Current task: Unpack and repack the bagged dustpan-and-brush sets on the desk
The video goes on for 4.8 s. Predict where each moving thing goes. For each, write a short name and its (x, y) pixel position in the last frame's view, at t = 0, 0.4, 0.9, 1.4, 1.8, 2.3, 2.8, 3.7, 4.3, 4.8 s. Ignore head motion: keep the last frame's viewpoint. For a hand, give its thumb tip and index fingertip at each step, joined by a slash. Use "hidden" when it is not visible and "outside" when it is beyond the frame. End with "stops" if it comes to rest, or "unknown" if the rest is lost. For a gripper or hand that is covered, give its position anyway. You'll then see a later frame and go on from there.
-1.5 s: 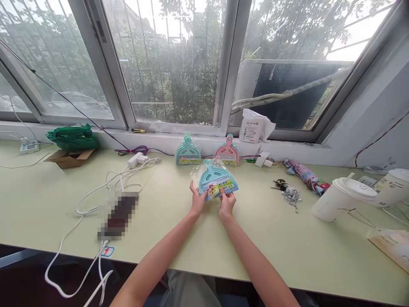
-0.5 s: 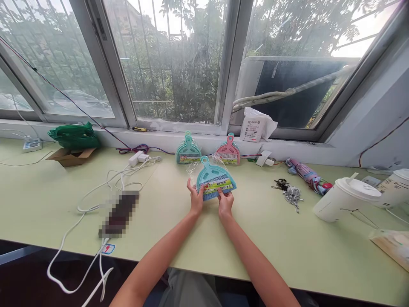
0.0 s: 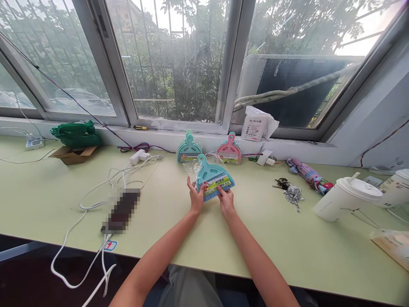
bagged light blue dustpan-and-brush set: (213, 177) (220, 176) (216, 176) (220, 179) (217, 175) (215, 176) (202, 182) (215, 177) (212, 179) (205, 179)
left hand: (204, 184)/(189, 177) (213, 187)/(206, 179) (212, 186)/(210, 181) (214, 189)/(214, 182) (211, 189)/(213, 185) (196, 178)/(206, 176) unknown
right hand: (218, 185)/(220, 184) (225, 184)/(228, 183) (224, 183)/(225, 183) (233, 182)/(232, 184) (221, 185)/(224, 182) (219, 187)/(221, 182) (209, 192)/(209, 186) (219, 186)/(222, 185) (217, 189)/(218, 186) (219, 190)/(214, 185)

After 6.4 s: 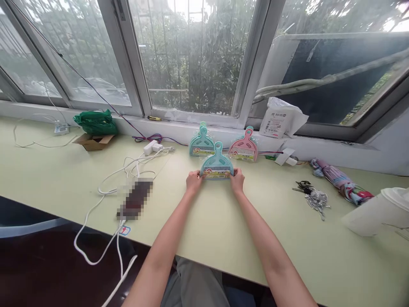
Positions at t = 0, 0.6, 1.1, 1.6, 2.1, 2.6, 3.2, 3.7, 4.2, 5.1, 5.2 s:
bagged light blue dustpan-and-brush set: (217, 165) (202, 145) stops
pink dustpan: (244, 147) (244, 147) (244, 147) (244, 147) (244, 147) (244, 147) (249, 150) (222, 181) (216, 175) (225, 179) (223, 181)
pink hand brush with white bristles: (244, 146) (244, 146) (244, 146) (244, 146) (244, 146) (244, 146) (249, 149) (222, 179) (215, 174) (223, 177) (222, 179)
colourful paper label card: (242, 156) (242, 156) (242, 156) (242, 156) (242, 156) (242, 156) (248, 160) (225, 195) (222, 185) (232, 189) (232, 189)
clear plastic bag: (244, 148) (244, 148) (244, 148) (244, 148) (244, 148) (244, 148) (249, 151) (223, 186) (217, 179) (224, 179) (218, 179)
left hand: (204, 175)/(202, 177) (193, 153)/(188, 144) (192, 152)/(189, 146) (190, 146)/(187, 147) (190, 146)/(188, 149) (184, 149)/(182, 148) (179, 160)/(181, 159) (218, 182)/(219, 177) (212, 179)/(211, 173) (211, 174)/(214, 174) (208, 174)/(210, 173)
right hand: (225, 171)/(231, 171) (211, 152)/(217, 144) (210, 151)/(216, 143) (214, 148)/(218, 140) (211, 149)/(213, 140) (244, 151)/(252, 149) (266, 156)/(265, 153) (242, 180)/(242, 178) (233, 188)/(230, 189) (233, 189)/(240, 185) (234, 189)/(241, 184)

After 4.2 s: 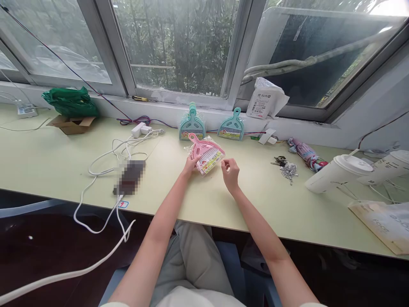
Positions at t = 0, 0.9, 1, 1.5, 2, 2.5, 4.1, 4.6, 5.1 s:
pink dustpan: (206, 153) (214, 157) (212, 159) (227, 154) (222, 155) (210, 157) (218, 166) (202, 157) (204, 166)
pink hand brush with white bristles: (205, 153) (213, 155) (211, 157) (226, 152) (220, 153) (209, 156) (219, 163) (220, 165) (234, 174)
colourful paper label card: (212, 162) (221, 164) (220, 164) (234, 159) (229, 160) (235, 159) (265, 166) stops
clear plastic bag: (207, 156) (213, 155) (208, 157) (174, 147) (162, 146) stops
left hand: (203, 156)/(201, 152) (201, 152)/(204, 152) (198, 153)/(200, 152) (176, 147)/(180, 147) (175, 148)/(175, 147) (204, 155)/(204, 152) (213, 158)/(217, 154) (192, 153)/(193, 151) (194, 156)/(190, 155)
right hand: (221, 162)/(218, 164) (221, 164)/(227, 161) (222, 164)/(228, 160) (235, 161)/(238, 157) (229, 162)/(234, 158) (235, 160)/(234, 162) (229, 158)/(226, 161) (228, 157)/(228, 160) (235, 164)/(238, 167)

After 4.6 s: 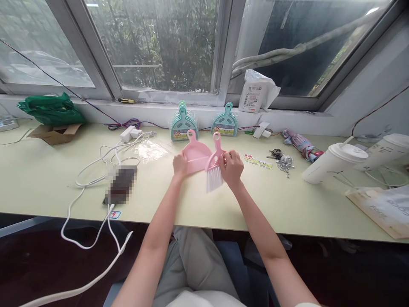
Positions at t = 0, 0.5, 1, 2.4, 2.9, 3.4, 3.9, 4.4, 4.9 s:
pink dustpan: (196, 157) (200, 166) (207, 169) (219, 172) (219, 168) (208, 157) (199, 155) (201, 157) (200, 152)
pink hand brush with white bristles: (215, 165) (230, 172) (226, 168) (217, 171) (218, 168) (208, 156) (199, 154) (200, 156) (199, 151)
colourful paper label card: (258, 162) (258, 162) (258, 162) (258, 162) (258, 162) (264, 161) (220, 158) (225, 153) (209, 159)
left hand: (185, 154)/(186, 152) (187, 157)/(183, 157) (197, 164)/(195, 167) (203, 166)/(205, 167) (205, 164)/(209, 157) (205, 162)/(204, 153) (197, 157)/(194, 152) (199, 157)/(197, 152) (203, 161)/(199, 150)
right hand: (221, 156)/(222, 159) (230, 162)/(234, 164) (226, 160)/(227, 161) (209, 164)/(209, 166) (211, 164)/(211, 164) (244, 156)/(248, 151) (221, 164)/(216, 160) (225, 157)/(224, 152) (213, 165)/(204, 162)

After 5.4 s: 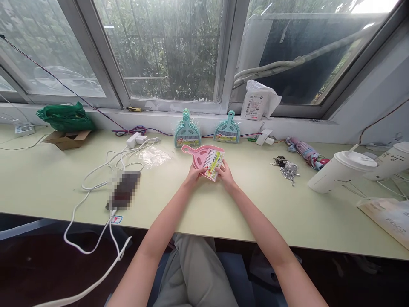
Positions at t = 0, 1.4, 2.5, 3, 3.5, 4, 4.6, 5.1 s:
pink dustpan: (207, 160) (214, 167) (209, 168) (214, 157) (219, 155) stops
pink hand brush with white bristles: (205, 159) (212, 166) (207, 167) (213, 156) (218, 153) stops
colourful paper label card: (213, 165) (220, 168) (214, 169) (221, 162) (225, 160) (228, 161) (221, 163) (223, 162)
clear plastic bag: (155, 157) (176, 166) (190, 159) (200, 147) (212, 148) (217, 149) (215, 151) (218, 152)
left hand: (209, 169)/(205, 156) (191, 169)/(192, 166) (194, 164)/(198, 162) (196, 156)/(193, 153) (208, 160)/(210, 155) (215, 164)/(207, 155) (203, 157)/(205, 157) (207, 160)/(212, 156)
right hand: (216, 166)/(222, 157) (222, 170)/(223, 165) (212, 172)/(214, 168) (219, 166)/(221, 162) (221, 165)/(223, 161) (224, 164)/(227, 162) (219, 165)/(224, 165) (221, 166)/(226, 166)

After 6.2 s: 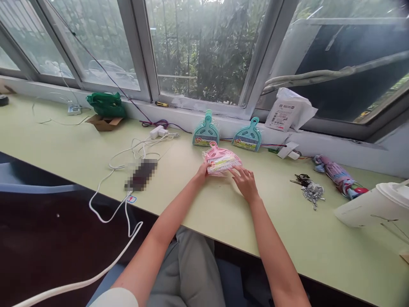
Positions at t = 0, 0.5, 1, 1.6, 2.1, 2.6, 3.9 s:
pink dustpan: (222, 159) (217, 164) (216, 166) (222, 166) (226, 165) (213, 149) (204, 136)
pink hand brush with white bristles: (221, 158) (217, 162) (216, 164) (223, 165) (226, 164) (213, 147) (204, 135)
colourful paper label card: (223, 165) (218, 167) (216, 169) (222, 171) (226, 173) (211, 157) (202, 145)
clear plastic bag: (222, 161) (218, 166) (216, 168) (222, 168) (226, 167) (213, 151) (204, 137)
right hand: (236, 177)/(227, 170) (239, 174)/(237, 175) (236, 173)/(235, 175) (239, 171)/(240, 174) (238, 172)/(240, 169) (224, 159)/(226, 157) (208, 144)/(222, 135)

